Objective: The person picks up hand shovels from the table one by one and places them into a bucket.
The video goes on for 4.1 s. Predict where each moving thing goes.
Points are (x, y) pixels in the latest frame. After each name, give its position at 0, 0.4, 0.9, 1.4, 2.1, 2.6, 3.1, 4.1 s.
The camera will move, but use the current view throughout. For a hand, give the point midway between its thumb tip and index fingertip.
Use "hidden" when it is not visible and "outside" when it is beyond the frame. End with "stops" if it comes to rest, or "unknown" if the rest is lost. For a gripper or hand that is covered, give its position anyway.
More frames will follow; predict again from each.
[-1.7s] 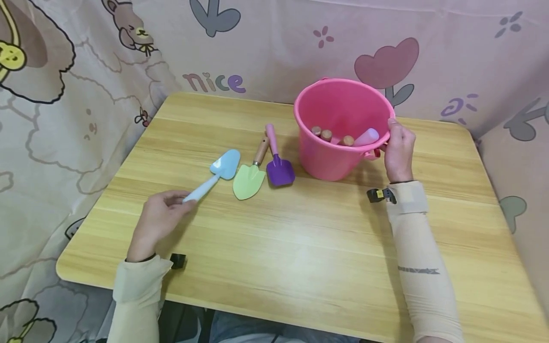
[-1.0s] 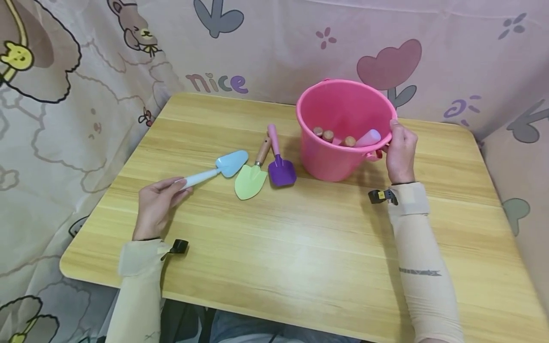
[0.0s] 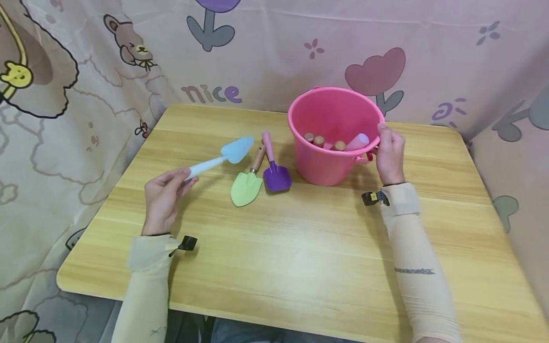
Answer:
light blue hand shovel: (223, 158) (233, 147) (243, 131) (266, 114) (289, 111) (291, 116) (298, 121) (309, 127)
left hand: (180, 169) (189, 158) (198, 140) (217, 120) (243, 111) (250, 111) (260, 113) (283, 122)

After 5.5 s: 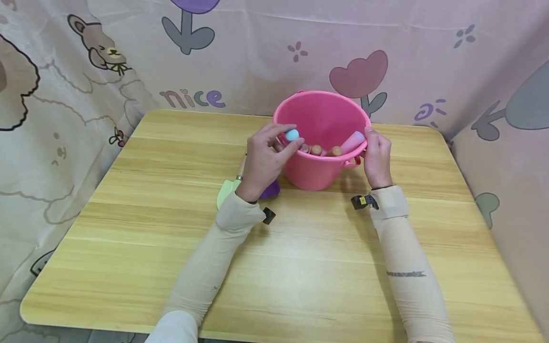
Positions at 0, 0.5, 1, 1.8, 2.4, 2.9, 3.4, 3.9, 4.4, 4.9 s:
green shovel with wooden handle: (230, 189) (230, 189) (230, 189) (230, 189) (231, 182) (229, 182) (220, 182) (215, 179) (216, 173) (213, 160)
left hand: (295, 133) (293, 137) (264, 125) (238, 144) (243, 151) (235, 149) (217, 148) (204, 148) (194, 144) (184, 143)

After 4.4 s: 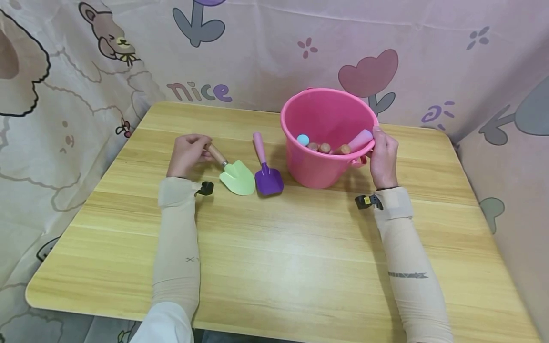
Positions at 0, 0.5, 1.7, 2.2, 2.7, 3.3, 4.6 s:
green shovel with wooden handle: (227, 167) (226, 154) (231, 125) (236, 110) (248, 105) (277, 112) (296, 120)
left hand: (201, 138) (191, 137) (194, 122) (198, 111) (207, 106) (232, 111) (271, 115)

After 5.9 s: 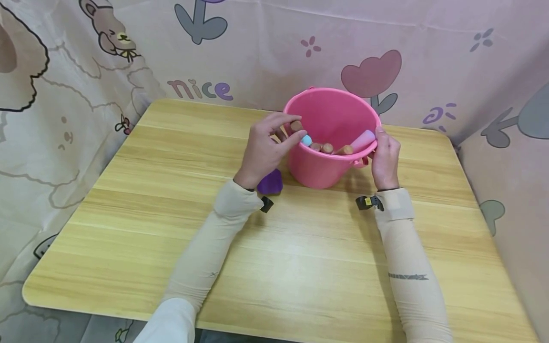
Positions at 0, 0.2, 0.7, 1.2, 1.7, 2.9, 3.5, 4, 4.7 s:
purple shovel with pink handle: (270, 180) (270, 180) (270, 180) (270, 180) (270, 180) (270, 159) (268, 163) (268, 167) (268, 173)
left hand: (299, 126) (299, 128) (297, 130) (277, 115) (245, 130) (257, 134) (256, 137) (241, 140) (232, 148)

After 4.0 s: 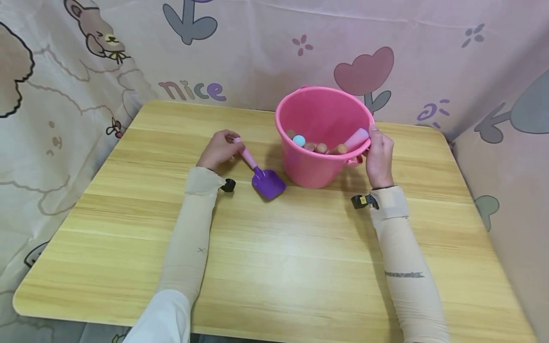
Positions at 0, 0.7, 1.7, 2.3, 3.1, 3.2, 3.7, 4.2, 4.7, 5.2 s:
purple shovel with pink handle: (257, 171) (256, 174) (246, 164) (245, 147) (245, 127) (244, 122) (239, 106) (247, 99) (270, 110) (279, 115)
left hand: (235, 141) (226, 149) (210, 143) (206, 137) (204, 121) (203, 118) (195, 104) (198, 96) (223, 100) (240, 100)

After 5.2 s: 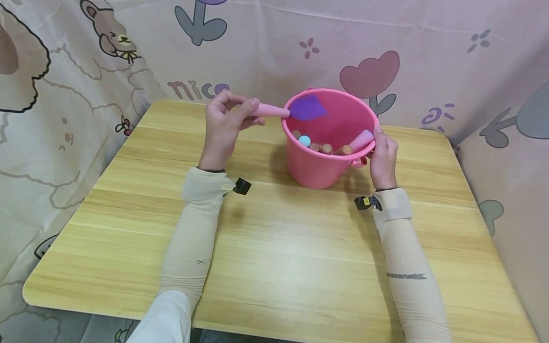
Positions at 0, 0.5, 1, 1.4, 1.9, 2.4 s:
purple shovel with pink handle: (288, 112) (306, 127) (306, 129) (298, 127) (294, 126) (293, 127)
left hand: (248, 100) (273, 106) (286, 114) (294, 118) stops

